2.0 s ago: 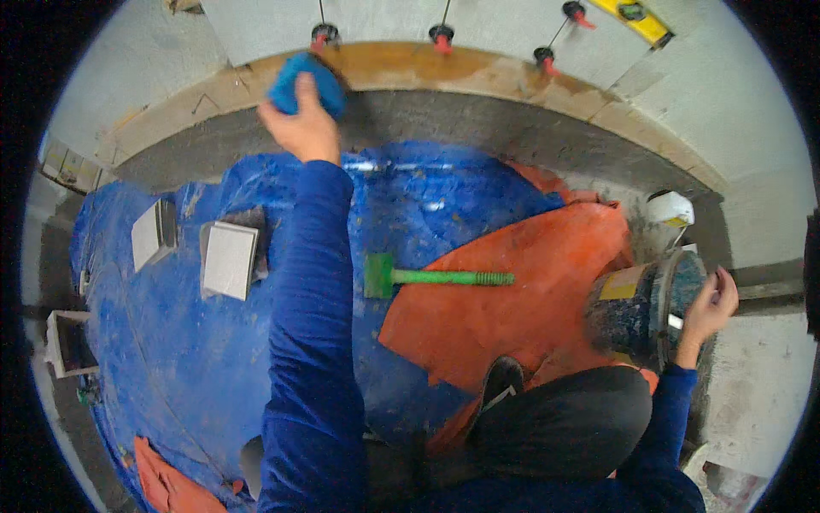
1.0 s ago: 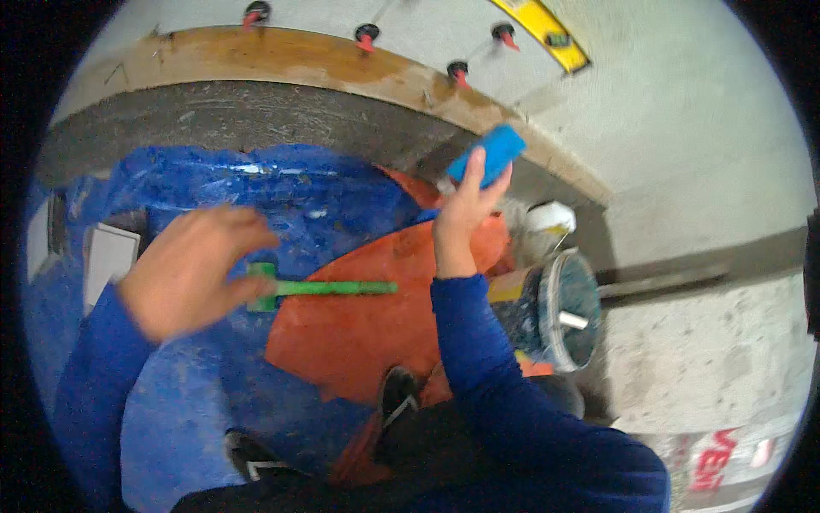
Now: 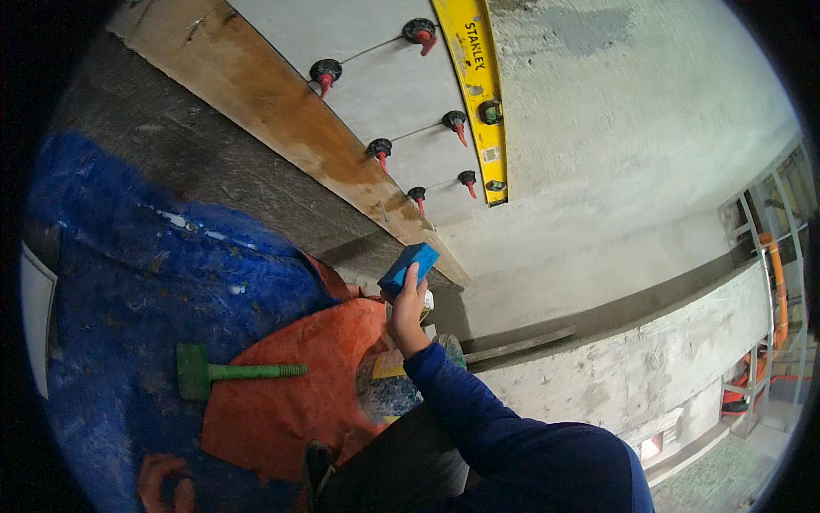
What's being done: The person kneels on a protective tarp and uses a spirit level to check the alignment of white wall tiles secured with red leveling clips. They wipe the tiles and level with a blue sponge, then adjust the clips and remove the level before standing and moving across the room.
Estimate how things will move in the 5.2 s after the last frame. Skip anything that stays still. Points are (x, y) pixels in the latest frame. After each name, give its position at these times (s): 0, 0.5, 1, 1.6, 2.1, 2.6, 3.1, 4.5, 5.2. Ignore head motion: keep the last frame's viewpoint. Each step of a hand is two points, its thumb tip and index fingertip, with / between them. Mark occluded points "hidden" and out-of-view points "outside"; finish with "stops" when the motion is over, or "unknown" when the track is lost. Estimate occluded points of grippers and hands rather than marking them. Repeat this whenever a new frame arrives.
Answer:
blue sponge: (409, 268) (439, 261) (408, 228) hidden hidden hidden hidden hidden hidden
left hand: (182, 480)/(179, 463) (184, 484)/(182, 470) (196, 500)/(191, 488) (262, 163)/(244, 171) (305, 93)/(298, 103) (308, 95)/(300, 106) (312, 93)/(305, 102) (310, 93)/(304, 104) (312, 97)/(309, 97)
right hand: (419, 265)/(413, 263) (435, 260)/(452, 256) (407, 246)/(426, 230) (446, 352)/(455, 359) (449, 348)/(457, 353) (445, 351)/(450, 352) stops

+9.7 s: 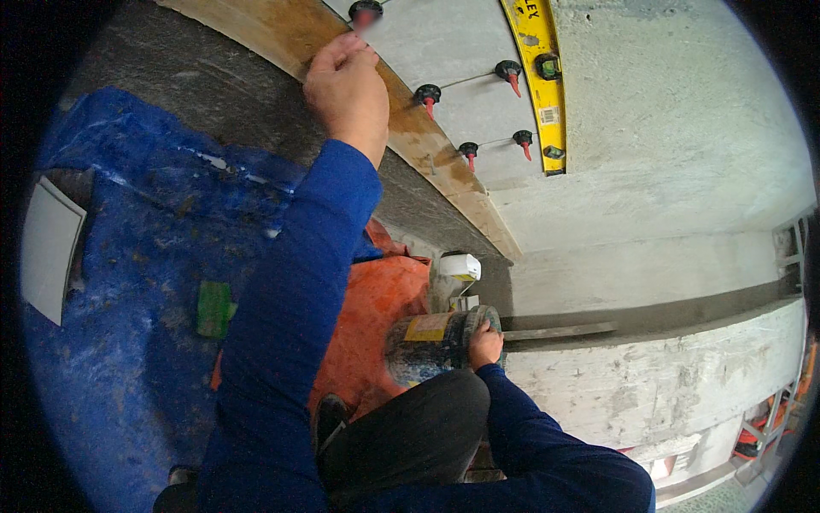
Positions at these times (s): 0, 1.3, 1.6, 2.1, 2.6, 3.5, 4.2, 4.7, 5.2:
left hand: (369, 49)/(358, 36) (356, 87)/(349, 28) (358, 105)/(360, 46) (344, 117)/(334, 112) (285, 132)/(265, 139) (303, 162)/(298, 167) (297, 142)/(292, 151) (354, 130)/(339, 128) (331, 116)/(325, 119)

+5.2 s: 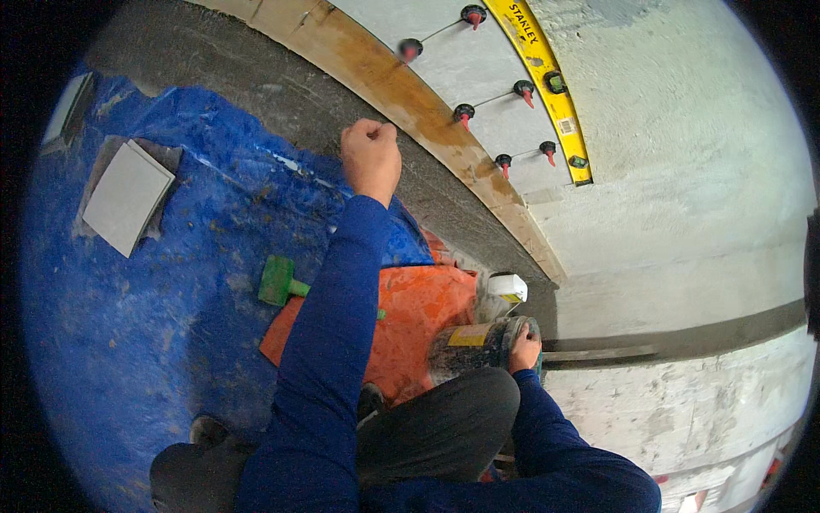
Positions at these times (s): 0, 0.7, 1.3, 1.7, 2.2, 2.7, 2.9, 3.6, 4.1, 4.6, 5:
left hand: (388, 129)/(384, 131) (395, 148)/(394, 149) (398, 177)/(395, 178) (393, 183)/(392, 186) (417, 104)/(402, 80) (432, 101)/(401, 62) (436, 101)/(403, 60) (432, 91)/(406, 66) (430, 90)/(409, 62) stops

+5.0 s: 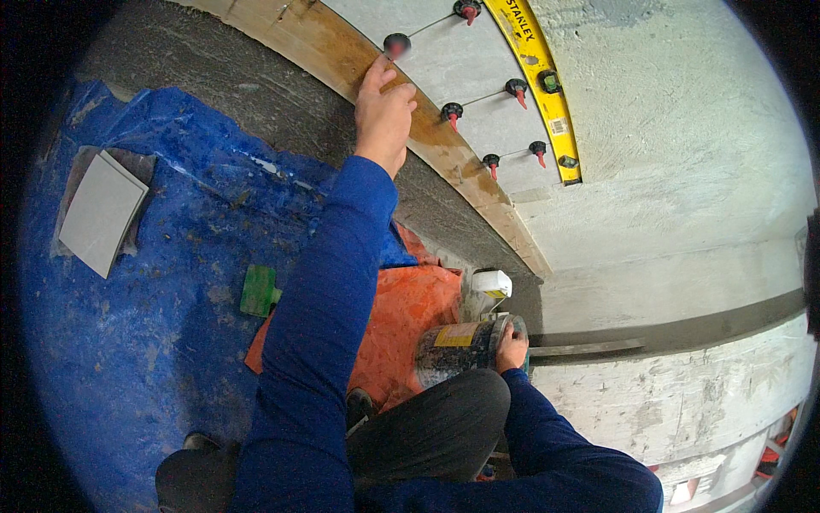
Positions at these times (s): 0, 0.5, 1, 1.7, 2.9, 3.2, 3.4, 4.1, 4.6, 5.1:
left hand: (411, 87)/(391, 55) (409, 92)/(390, 64) (361, 122)/(356, 121) (340, 135)/(343, 134) (317, 169)/(320, 170) (317, 187)/(322, 189) (313, 197)/(317, 203) (336, 340)/(342, 332) (350, 421)/(357, 410) (332, 415)/(333, 404)
right hand: (509, 332)/(512, 323) (510, 325)/(511, 335) (504, 326)/(508, 331) (506, 327)/(510, 325) (514, 328)/(513, 334) (515, 329)/(513, 333) (511, 330)/(511, 332) (507, 331)/(510, 334) (513, 328)/(514, 333) (463, 200)/(481, 165)

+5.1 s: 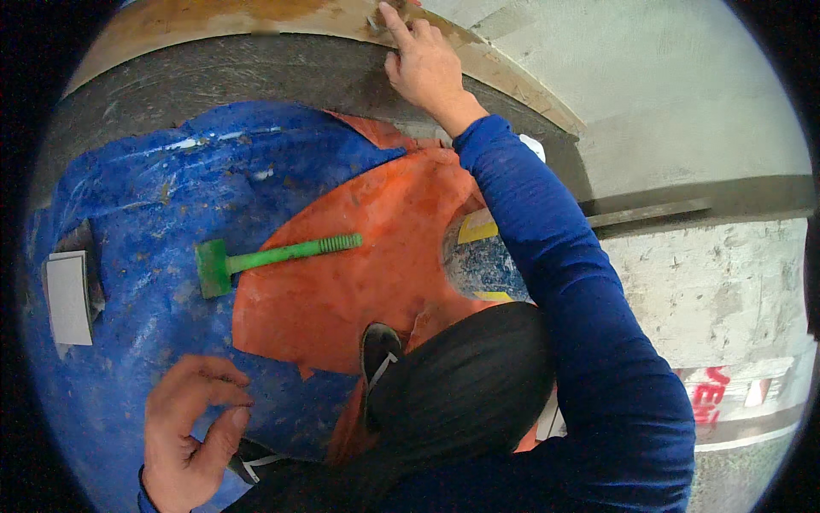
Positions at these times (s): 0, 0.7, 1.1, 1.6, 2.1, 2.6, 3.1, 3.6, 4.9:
left hand: (241, 421)/(238, 407) (233, 415)/(231, 402) (231, 427)/(227, 414) (203, 412)/(201, 407) (180, 357)/(196, 298) (232, 32)/outside (230, 30)/outside (353, 137)/(365, 119) (497, 253)/(488, 249)
right hand: (398, 54)/(393, 2) (410, 36)/outside (464, 64)/(483, 40) (527, 243)/(523, 241) (504, 249)/(497, 245) (516, 245)/(506, 237) unknown

